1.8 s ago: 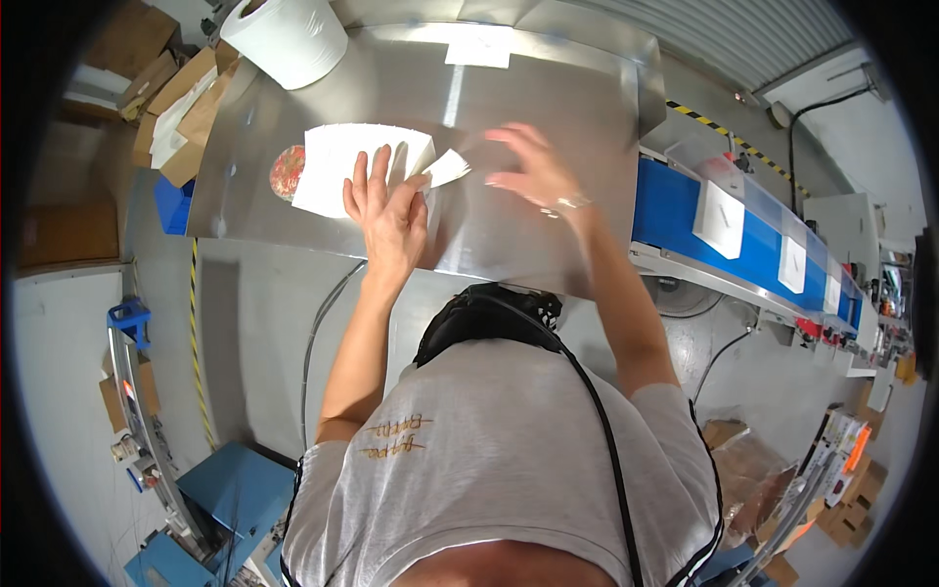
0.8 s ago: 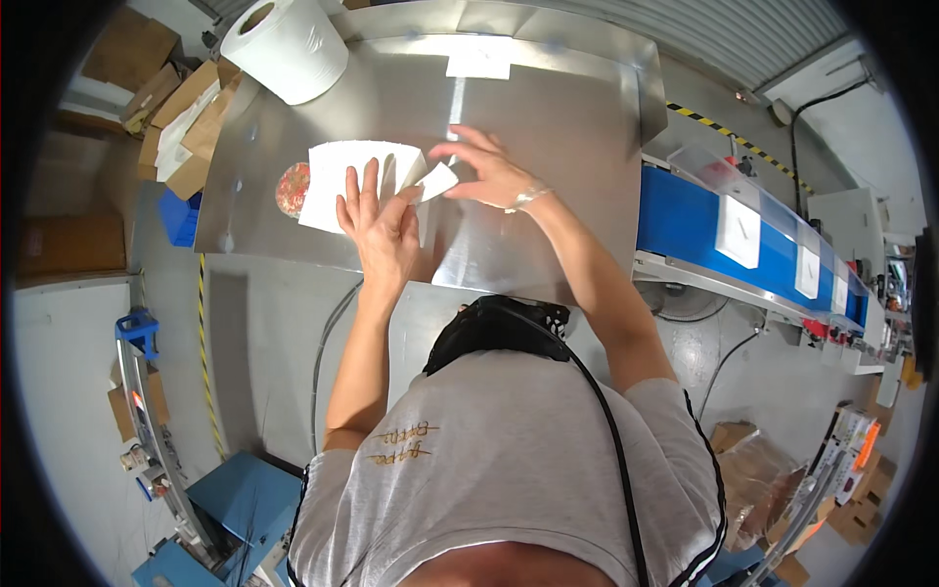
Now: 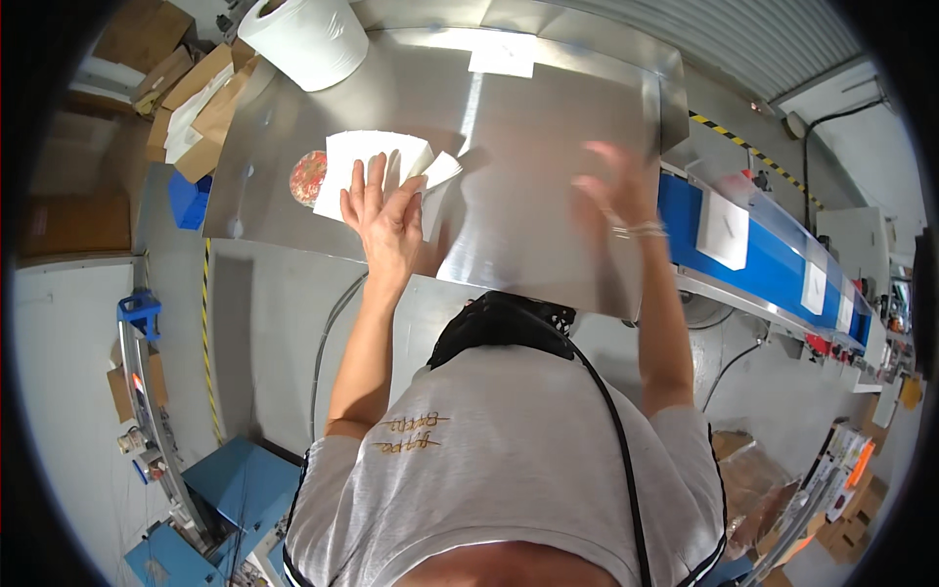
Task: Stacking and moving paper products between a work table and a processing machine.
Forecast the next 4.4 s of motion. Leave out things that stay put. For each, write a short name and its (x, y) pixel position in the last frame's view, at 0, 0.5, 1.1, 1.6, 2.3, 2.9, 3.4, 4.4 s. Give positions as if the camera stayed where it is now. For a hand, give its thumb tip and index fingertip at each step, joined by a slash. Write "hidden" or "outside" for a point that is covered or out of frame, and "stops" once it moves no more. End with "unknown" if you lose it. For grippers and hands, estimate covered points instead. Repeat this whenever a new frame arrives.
white folded napkin bundle: (440, 170) (595, 191) (759, 255) (759, 255) (759, 255) (759, 255) hidden hidden
white folded napkin bundle: hidden hidden (434, 171) (685, 207) (777, 271) (777, 271) (777, 271) hidden
white folded napkin bundle: hidden hidden hidden hidden (435, 178) (689, 232) (775, 265) (775, 265)
small stack of white napkins: (364, 161) (364, 161) (364, 161) (364, 161) (360, 165) (572, 211) (622, 233) (602, 219)
left hand: (412, 201)/(422, 179) (394, 197)/(389, 167) (410, 197)/(416, 170) (388, 188)/(390, 160) (406, 193)/(348, 157) (529, 242)/(515, 201) (569, 265)/(586, 237) (547, 240)/(556, 209)
right hand: (587, 184)/(598, 149) (601, 170)/(601, 168) (453, 175)/(446, 140) (694, 219)/(698, 198) (453, 165)/(453, 152) (704, 216)/(703, 215) (694, 237)/(709, 211) (720, 223)/(718, 227)

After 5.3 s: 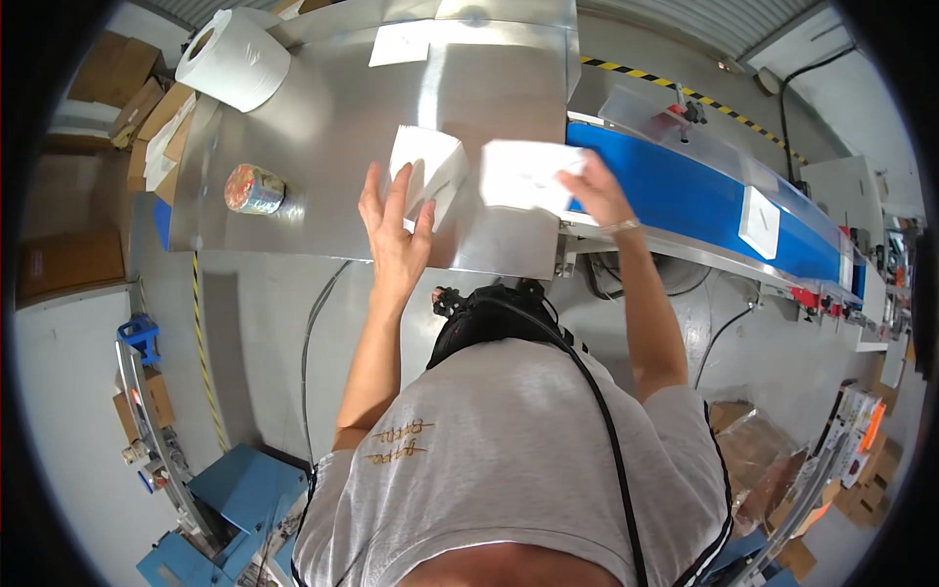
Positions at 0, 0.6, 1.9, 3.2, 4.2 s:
white folded napkin bundle: (528, 176) (715, 200) (715, 200) hidden hidden
white folded napkin bundle: hidden (449, 167) (784, 230) (784, 230) hidden
small stack of white napkins: (425, 167) (410, 157) (648, 209) (818, 272) hidden
left hand: (428, 205)/(421, 172) (415, 206)/(424, 181) (582, 176)/(587, 151) (580, 285)/(588, 282) (572, 288)/(591, 275)
right hand: (560, 171)/(556, 162) (505, 181)/(504, 144) (650, 164)/(616, 158) (515, 370)/(506, 375) (407, 416)/(404, 412)

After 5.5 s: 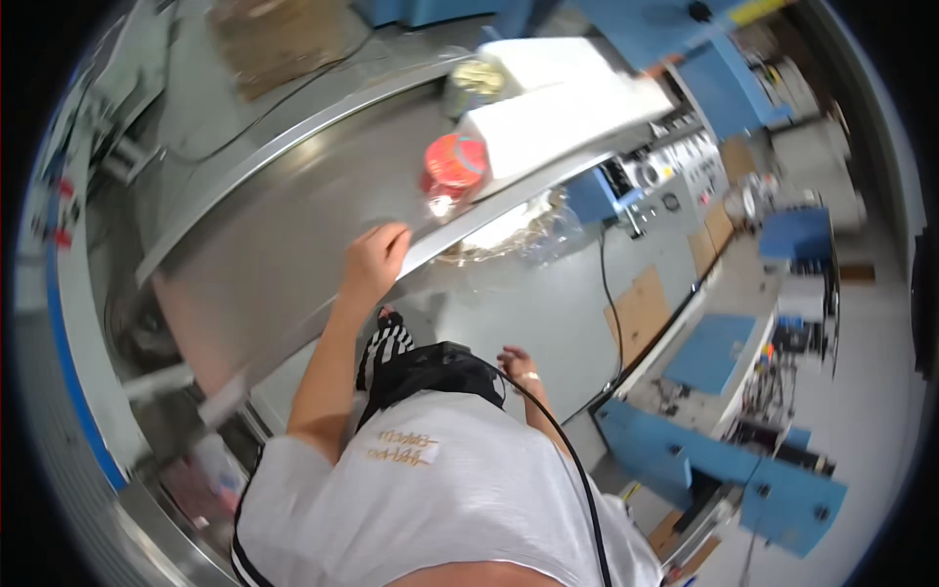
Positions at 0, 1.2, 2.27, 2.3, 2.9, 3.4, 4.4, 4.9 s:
red can: (452, 169) (452, 169) (452, 169) (452, 169) (452, 169) (452, 169) (378, 141) (350, 126)
left hand: (405, 231)/(404, 228) (373, 225)/(368, 236) (363, 227)/(358, 243) (359, 230)/(355, 244) (387, 212)/(385, 215) (419, 212)/(407, 196) (394, 162)/(369, 121) (365, 145)/(338, 110)
right hand: (503, 354)/(501, 348) (501, 318)/(499, 327) (508, 298)/(509, 305) (507, 299)/(507, 305) (481, 313)/(484, 306) (527, 213)/(525, 215) (495, 191)/(485, 155) (502, 186)/(493, 152)

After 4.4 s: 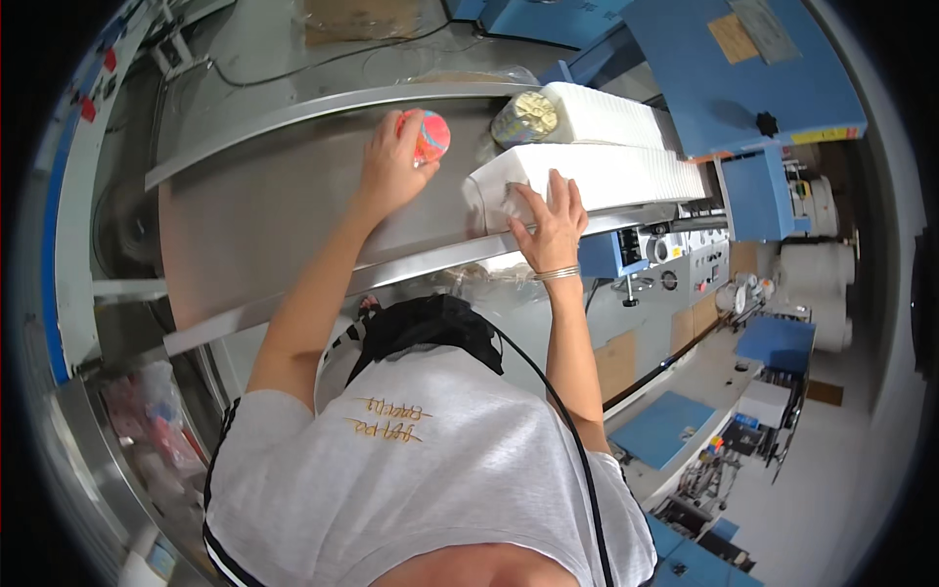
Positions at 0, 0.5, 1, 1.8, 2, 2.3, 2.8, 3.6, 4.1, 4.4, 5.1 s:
red can: (425, 138) (403, 112) (401, 114) (386, 122) stops
left hand: (432, 163)/(424, 114) (410, 135)/(398, 90) (412, 139)/(402, 97) (500, 233)/(499, 199) (514, 237)/(509, 197) (509, 236)/(507, 199) (510, 229)/(482, 184) (498, 217)/(454, 177) (489, 215)/(446, 177) stops
right hand: (515, 225)/(520, 189) (524, 223)/(529, 188) (524, 225)/(529, 190) (515, 224)/(521, 189) (517, 225)/(520, 190) (512, 222)/(517, 188) (553, 249)/(568, 227) (631, 225)/(639, 216) (635, 215)/(646, 203) (641, 204)/(663, 195) (646, 207)/(666, 192)

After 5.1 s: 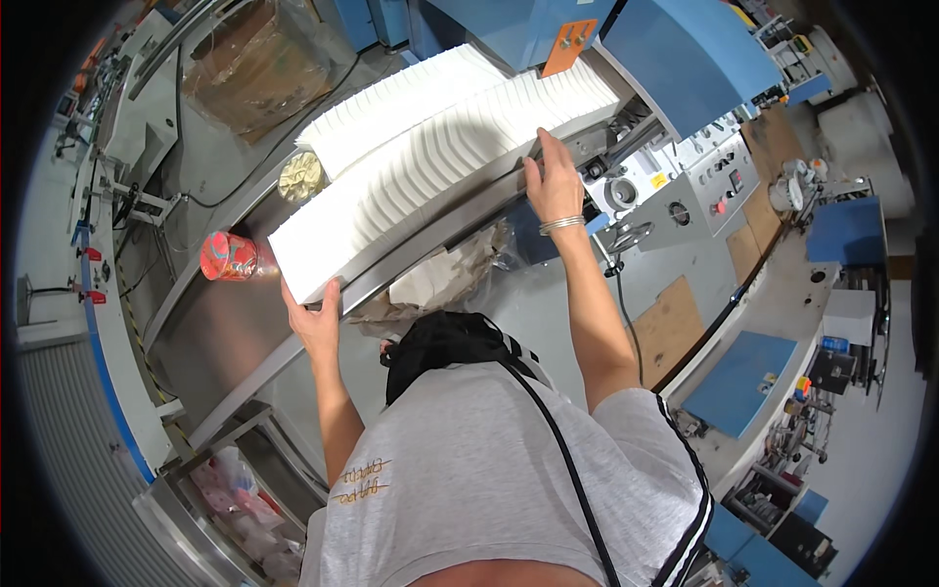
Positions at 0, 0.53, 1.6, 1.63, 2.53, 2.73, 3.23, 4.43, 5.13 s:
red can: (230, 257) (230, 257) (230, 257) (230, 257) (230, 257) (230, 257) (222, 250) (475, 153) (475, 153)
long stack of white folded napkins: (402, 188) (403, 189) (402, 182) (400, 181) (229, 325) (233, 319) (247, 302) (260, 291) (243, 311)
left hand: (331, 279)/(286, 269) (333, 279)/(288, 268) (320, 241)/(309, 235) (321, 241)/(309, 236) (197, 383)/(198, 370) (201, 380)/(199, 368) (212, 366)/(207, 352) stops
right hand: (530, 162)/(546, 129) (531, 155)/(543, 131) (499, 141)/(518, 136) (497, 143)/(517, 135) (266, 302)/(286, 233) (280, 288)/(302, 226) (224, 261)/(238, 220) (398, 171)/(412, 162) (298, 239)/(331, 209)

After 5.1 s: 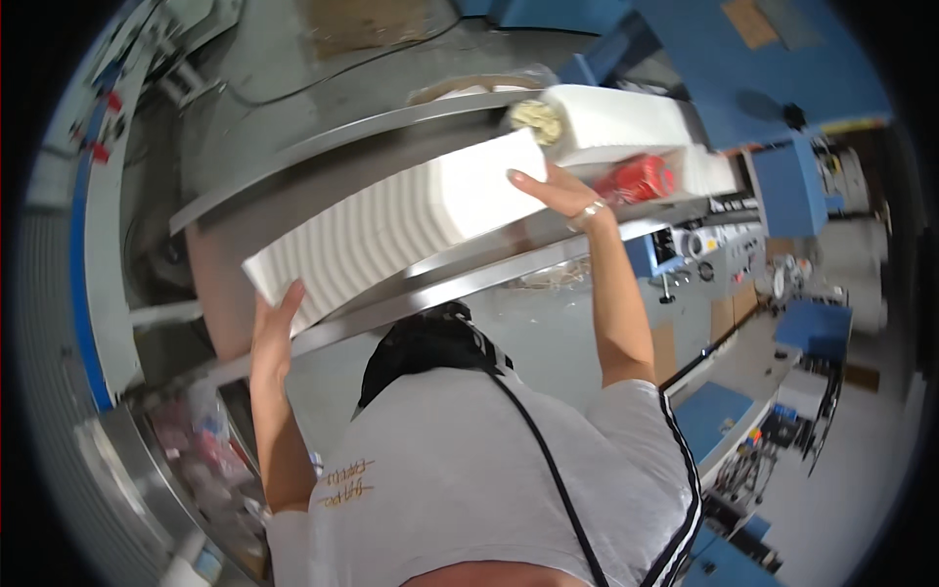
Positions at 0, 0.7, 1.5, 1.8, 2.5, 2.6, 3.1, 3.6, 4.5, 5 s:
long stack of white folded napkins: (396, 223) (355, 247) (329, 254) (228, 286) (147, 487) (153, 487) (156, 489) (147, 480) (147, 515) (139, 504)
left hand: (294, 287)/(276, 266) (263, 263)/(253, 273) (268, 284)/(258, 248) (209, 320)/(189, 296) (170, 526)/(174, 516) (174, 531)/(182, 520) (178, 529)/(206, 535) (138, 464)/(140, 449) (128, 462)/(124, 448) (126, 435)/(117, 458)
right hand: (510, 177)/(515, 162) (461, 186)/(464, 179) (430, 216)/(437, 189) (369, 168)/(371, 126) (118, 430)/(116, 419) (117, 437)/(119, 423) (114, 467)/(111, 446) (160, 524)/(153, 522) (111, 464)/(112, 474) (131, 422)/(125, 429)

